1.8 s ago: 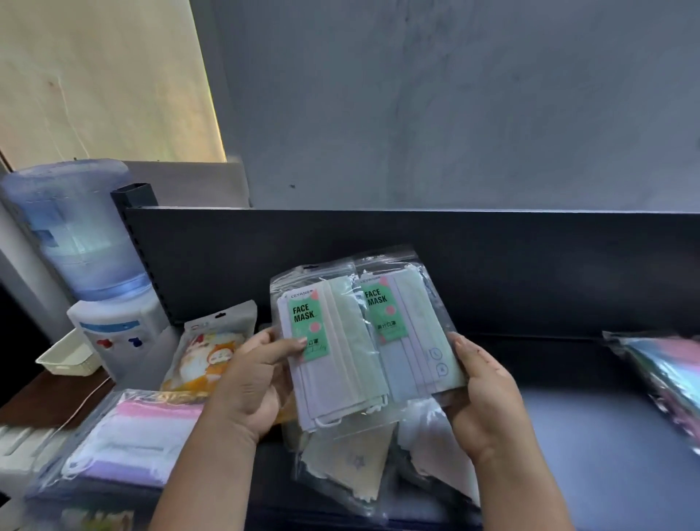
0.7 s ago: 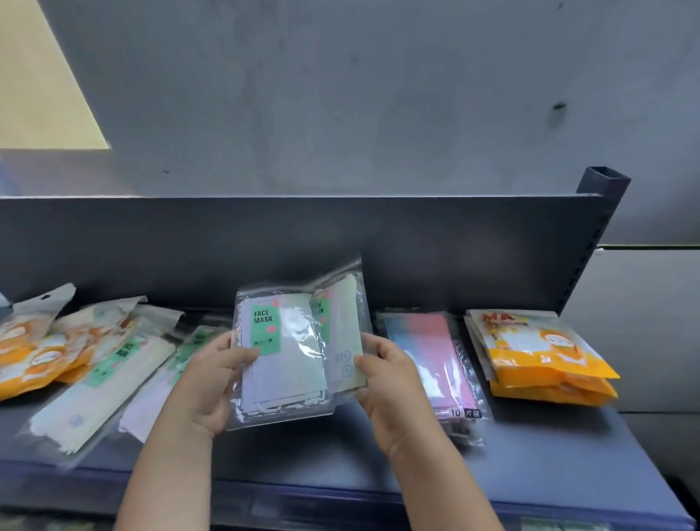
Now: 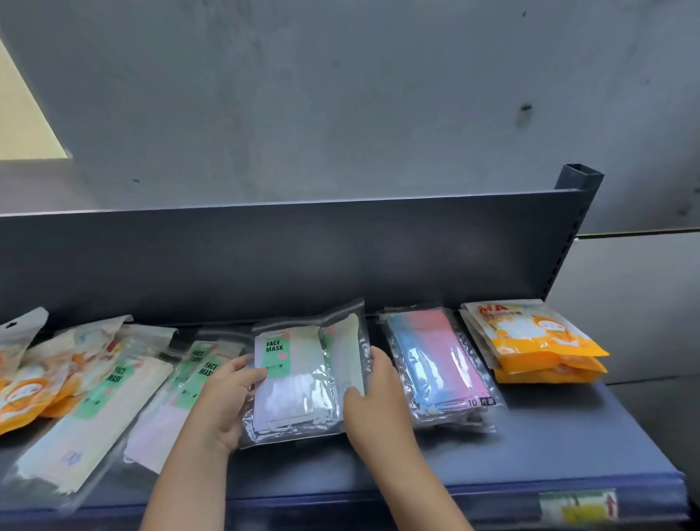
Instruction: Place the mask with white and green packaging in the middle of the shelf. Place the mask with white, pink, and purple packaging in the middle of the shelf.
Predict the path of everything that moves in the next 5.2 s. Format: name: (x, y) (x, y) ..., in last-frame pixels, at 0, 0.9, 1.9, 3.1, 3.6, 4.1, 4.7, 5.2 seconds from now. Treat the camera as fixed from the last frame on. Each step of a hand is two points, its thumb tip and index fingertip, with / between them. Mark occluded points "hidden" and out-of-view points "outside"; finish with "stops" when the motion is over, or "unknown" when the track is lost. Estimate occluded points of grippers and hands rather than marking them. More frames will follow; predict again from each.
pale lilac mask pack with green label: (290, 380) (324, 383) (333, 372) (338, 361) stops
pale green mask pack with green label: (347, 361) (346, 376) hidden hidden hidden hidden hidden hidden
yellow cartoon mask pack: (13, 345) (13, 345) (13, 345) (13, 345) (13, 345) outside (23, 343) (29, 332)
left hand: (267, 378)/(262, 356) (309, 378)/(276, 339) (319, 361)/(317, 353) (148, 355)/(133, 326) outside outside outside outside
right hand: (353, 390)/(363, 347) (335, 382)/(363, 345) (330, 380)/(338, 350) (207, 351)/(232, 321) outside/(4, 357) outside outside outside

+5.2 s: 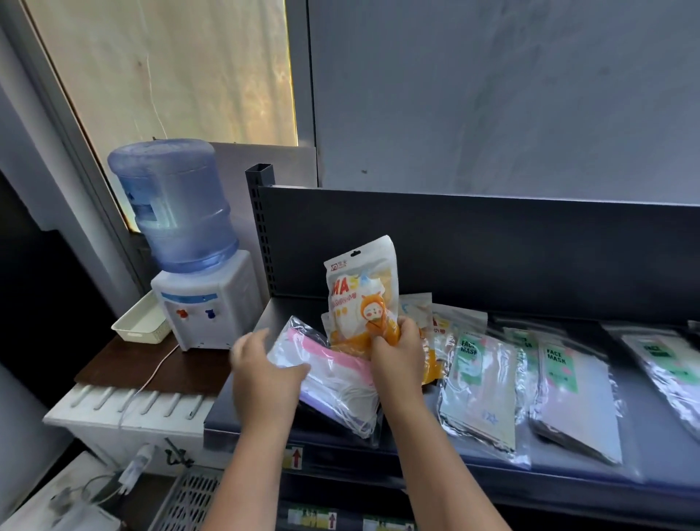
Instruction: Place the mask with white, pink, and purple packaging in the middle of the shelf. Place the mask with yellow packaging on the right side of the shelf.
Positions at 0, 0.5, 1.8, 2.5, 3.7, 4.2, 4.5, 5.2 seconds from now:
white, pink and purple mask pack: (326, 378) (346, 345) outside outside outside outside outside outside
yellow cartoon mask pack: (363, 298) (428, 288) outside outside outside outside outside outside
left hand: (308, 365)/(268, 332) (343, 381)/(347, 364) outside/(681, 347) outside outside outside outside outside/(635, 296)
right hand: (380, 332)/(381, 323) (429, 323)/(450, 311) outside outside outside outside outside outside

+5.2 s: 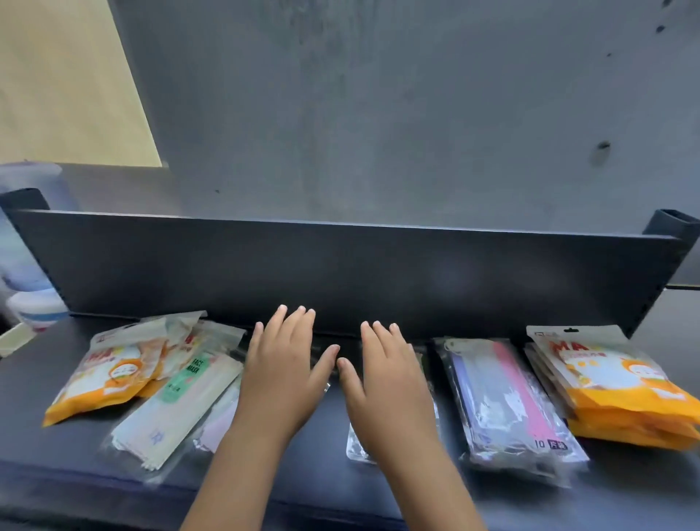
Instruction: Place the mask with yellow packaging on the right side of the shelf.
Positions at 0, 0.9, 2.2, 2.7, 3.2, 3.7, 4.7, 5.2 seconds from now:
yellow cartoon mask pack: (109, 374) (113, 369) (76, 348) (85, 347) (202, 361) (226, 389) (494, 357) (535, 343)
yellow cartoon mask pack: (170, 345) (170, 345) (148, 338) (179, 339) (298, 362) (350, 395) (640, 368) (639, 357)
left hand: (332, 346)/(309, 315) (104, 338)/(106, 321) (40, 355)/(40, 349) (38, 339)/(53, 329) (153, 363)/(167, 356) (171, 388)/(188, 377) (455, 352)/(469, 354) (507, 330)/(511, 338)
right hand: (345, 354)/(367, 316) (162, 349)/(180, 329) (146, 330)/(142, 336) (191, 336)/(185, 336) (327, 364)/(316, 364) (397, 401)/(381, 399) (697, 354)/(693, 353) (698, 342)/(672, 350)

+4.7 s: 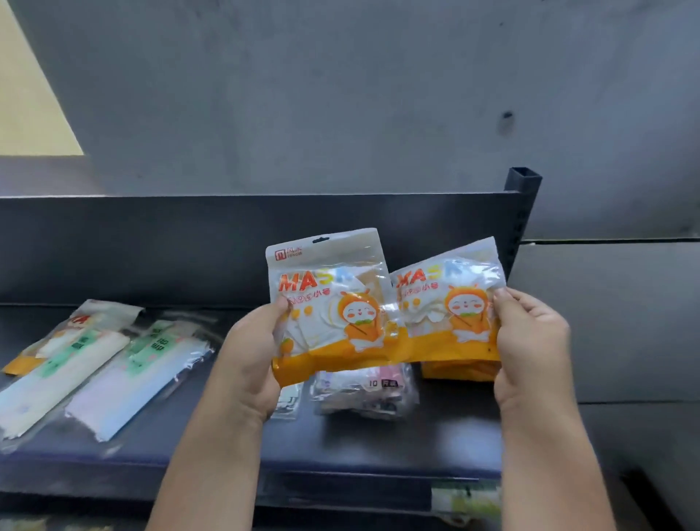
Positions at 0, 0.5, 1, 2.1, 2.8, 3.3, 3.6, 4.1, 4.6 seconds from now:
yellow cartoon mask pack: (334, 307) (375, 298) (378, 302) (458, 305) (461, 307) (467, 297) stops
yellow cartoon mask pack: (451, 307) (480, 301) (467, 312) (473, 348) (473, 348) hidden hidden hidden hidden
left hand: (289, 302)/(308, 305) (348, 282)/(361, 290) (351, 287)/(365, 293) (445, 279)/(452, 280) (437, 281)/(438, 267) (428, 282)/(403, 263) (377, 297)/(354, 272) (183, 303)/(179, 283) outside/(15, 320)
right hand: (494, 289)/(483, 288) (521, 284)/(504, 293) (516, 296)/(516, 295) (498, 292)/(501, 287) (514, 295)/(518, 287) (462, 303)/(473, 278) (395, 298)/(407, 275) (227, 306)/(248, 290) (58, 350)/(68, 370)

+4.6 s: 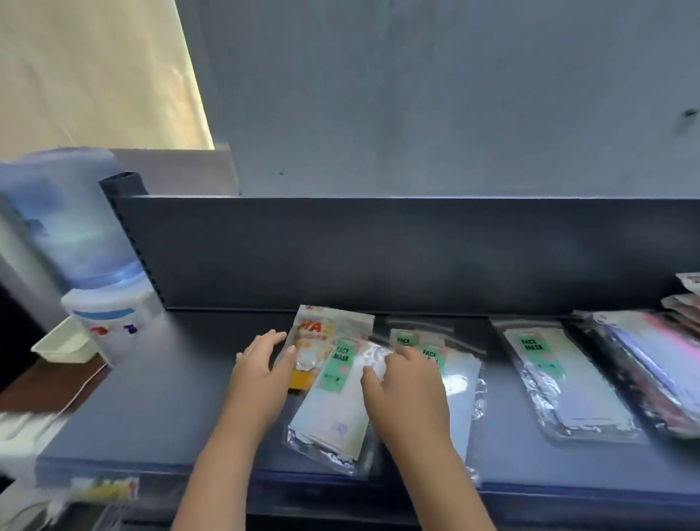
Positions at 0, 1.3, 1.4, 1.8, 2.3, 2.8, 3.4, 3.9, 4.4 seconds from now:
yellow cartoon mask pack: (317, 342) (239, 329) (239, 326) (255, 311) (349, 305) (442, 330) (430, 321) (438, 323) (456, 329)
beige star mask pack with green label: (339, 403) (294, 344) (298, 340) (328, 330) (492, 330) (629, 358) (558, 372) (549, 375) (544, 371)
left hand: (289, 348)/(286, 332) (236, 336)/(243, 331) (233, 331)/(238, 326) (242, 317)/(241, 308) (345, 313)/(341, 301) (468, 335)/(450, 325) (454, 323)/(437, 315) (458, 324)/(444, 317) (474, 329)/(462, 321)
right hand: (372, 368)/(386, 390) (313, 360)/(313, 356) (319, 354)/(317, 351) (336, 351)/(342, 332) (540, 359)/(537, 341) outside (656, 382)/(630, 342) (619, 347)/(604, 339) (589, 394)/(587, 399)

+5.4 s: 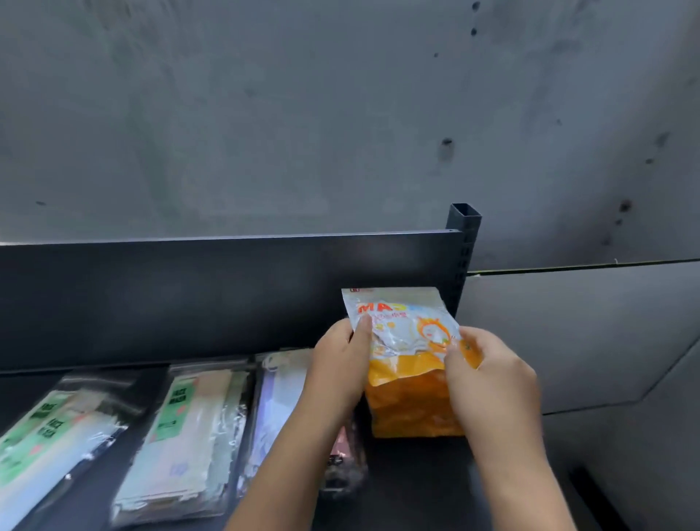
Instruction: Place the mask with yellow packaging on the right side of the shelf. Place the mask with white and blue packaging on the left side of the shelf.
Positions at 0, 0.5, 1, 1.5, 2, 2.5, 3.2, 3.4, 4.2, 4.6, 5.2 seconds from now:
yellow cartoon mask pack: (407, 334) (401, 352) (410, 353) (410, 350) (453, 327) stops
pastel gradient mask pack with green label: (49, 454) (49, 454) (49, 454) (49, 454) (49, 454) (49, 454) (12, 488) outside outside (20, 396) (200, 385)
white and blue mask pack with green label: (33, 422) (33, 422) (33, 422) (33, 422) (33, 422) (33, 422) (1, 441) outside outside outside (53, 370)
left hand: (364, 311)/(370, 344) (378, 331)/(379, 326) (378, 333)/(379, 323) (382, 325)/(358, 295) (295, 332)/(280, 299) (117, 392)/(120, 361) (3, 402)/(14, 397) outside outside outside outside/(4, 366)
right hand: (457, 341)/(459, 324) (473, 351)/(471, 338) (471, 346)/(476, 332) (455, 335)/(474, 309) (320, 340)/(339, 299) (147, 401)/(190, 350) (2, 439)/(48, 422) outside/(53, 409) outside outside (199, 430)/(195, 383)

